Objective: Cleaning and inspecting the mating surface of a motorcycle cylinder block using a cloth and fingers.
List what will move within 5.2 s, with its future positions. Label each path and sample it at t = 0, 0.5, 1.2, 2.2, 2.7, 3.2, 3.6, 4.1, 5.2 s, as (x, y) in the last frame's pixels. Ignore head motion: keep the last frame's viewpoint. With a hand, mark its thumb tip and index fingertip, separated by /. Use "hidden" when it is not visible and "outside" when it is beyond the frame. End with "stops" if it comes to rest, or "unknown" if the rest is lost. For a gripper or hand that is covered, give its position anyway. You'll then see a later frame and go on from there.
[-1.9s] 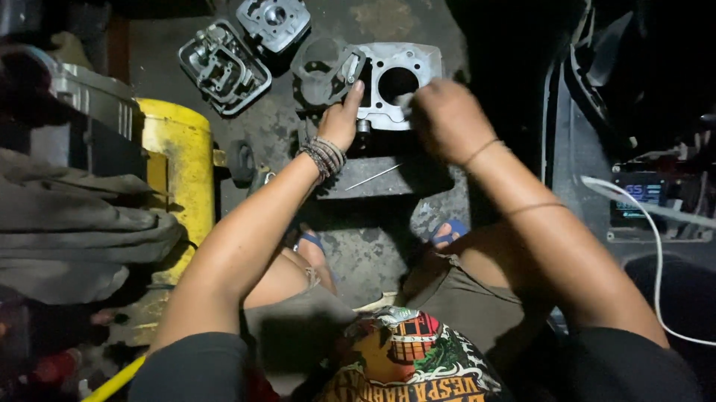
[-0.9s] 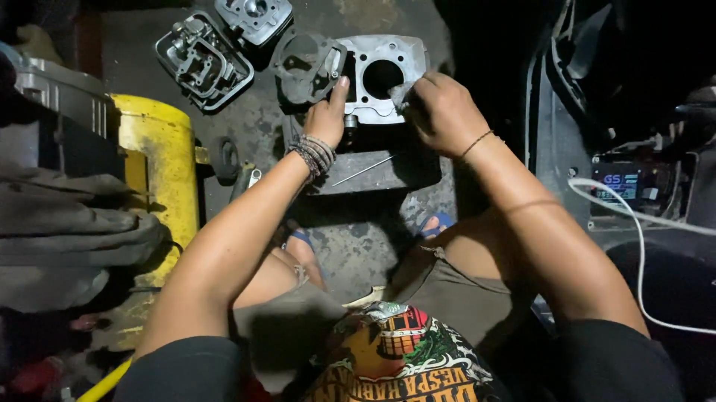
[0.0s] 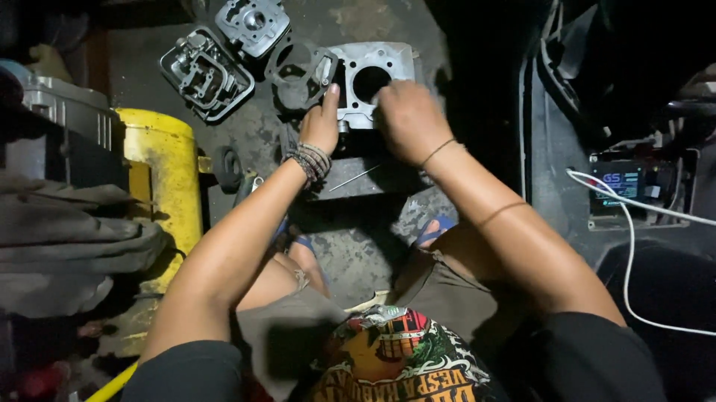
small grey cloth rag: (378, 103) (380, 100) hidden hidden hidden hidden (377, 107) (411, 84) (381, 98)
left hand: (339, 85)/(332, 115) (336, 86)/(329, 115) (336, 110)/(327, 98) (336, 87)/(332, 116) (337, 83)/(331, 112) (337, 83)/(332, 114) (338, 84)/(335, 114) (332, 88)/(334, 126) (335, 92)/(335, 127)
right hand: (387, 109)/(387, 103) (391, 113)/(389, 105) (336, 116)/(337, 107) (347, 109)/(347, 98) (353, 107)/(351, 97) (346, 113)/(343, 96) (383, 112)/(384, 98) (417, 91)/(417, 78) (393, 95)/(397, 81)

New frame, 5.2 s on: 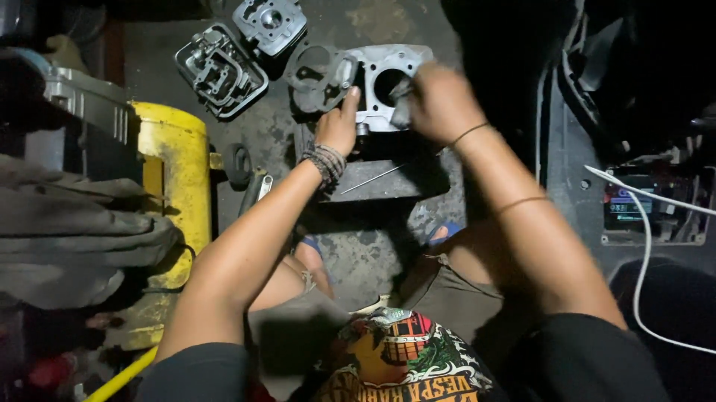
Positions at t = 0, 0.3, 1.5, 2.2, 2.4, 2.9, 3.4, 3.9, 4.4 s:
small grey cloth rag: (402, 100) (446, 63) hidden hidden hidden hidden hidden hidden hidden
right hand: (414, 98)/(418, 84) (468, 60)/(474, 55) (429, 78)/(431, 91) (430, 79)/(424, 83) (419, 72)/(436, 69) (433, 80)/(425, 81) (418, 77)/(418, 68) (408, 73)/(422, 68) (426, 56)/(429, 82)

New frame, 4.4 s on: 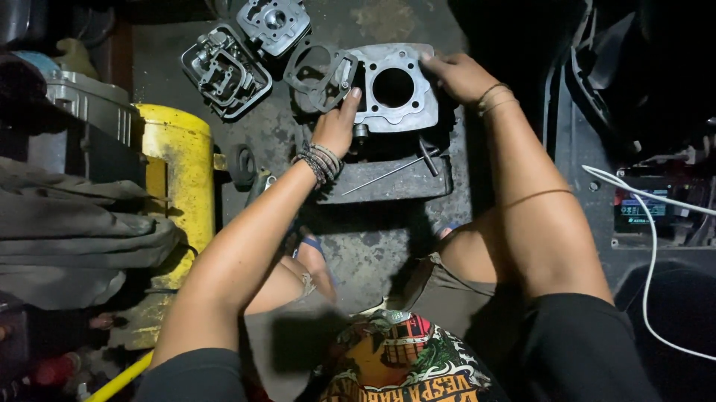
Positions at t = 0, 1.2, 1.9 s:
left hand: (357, 92)/(353, 134) (362, 90)/(355, 114) (397, 117)/(358, 71)
right hand: (424, 57)/(428, 82) (431, 49)/(437, 72) (430, 80)/(425, 55)

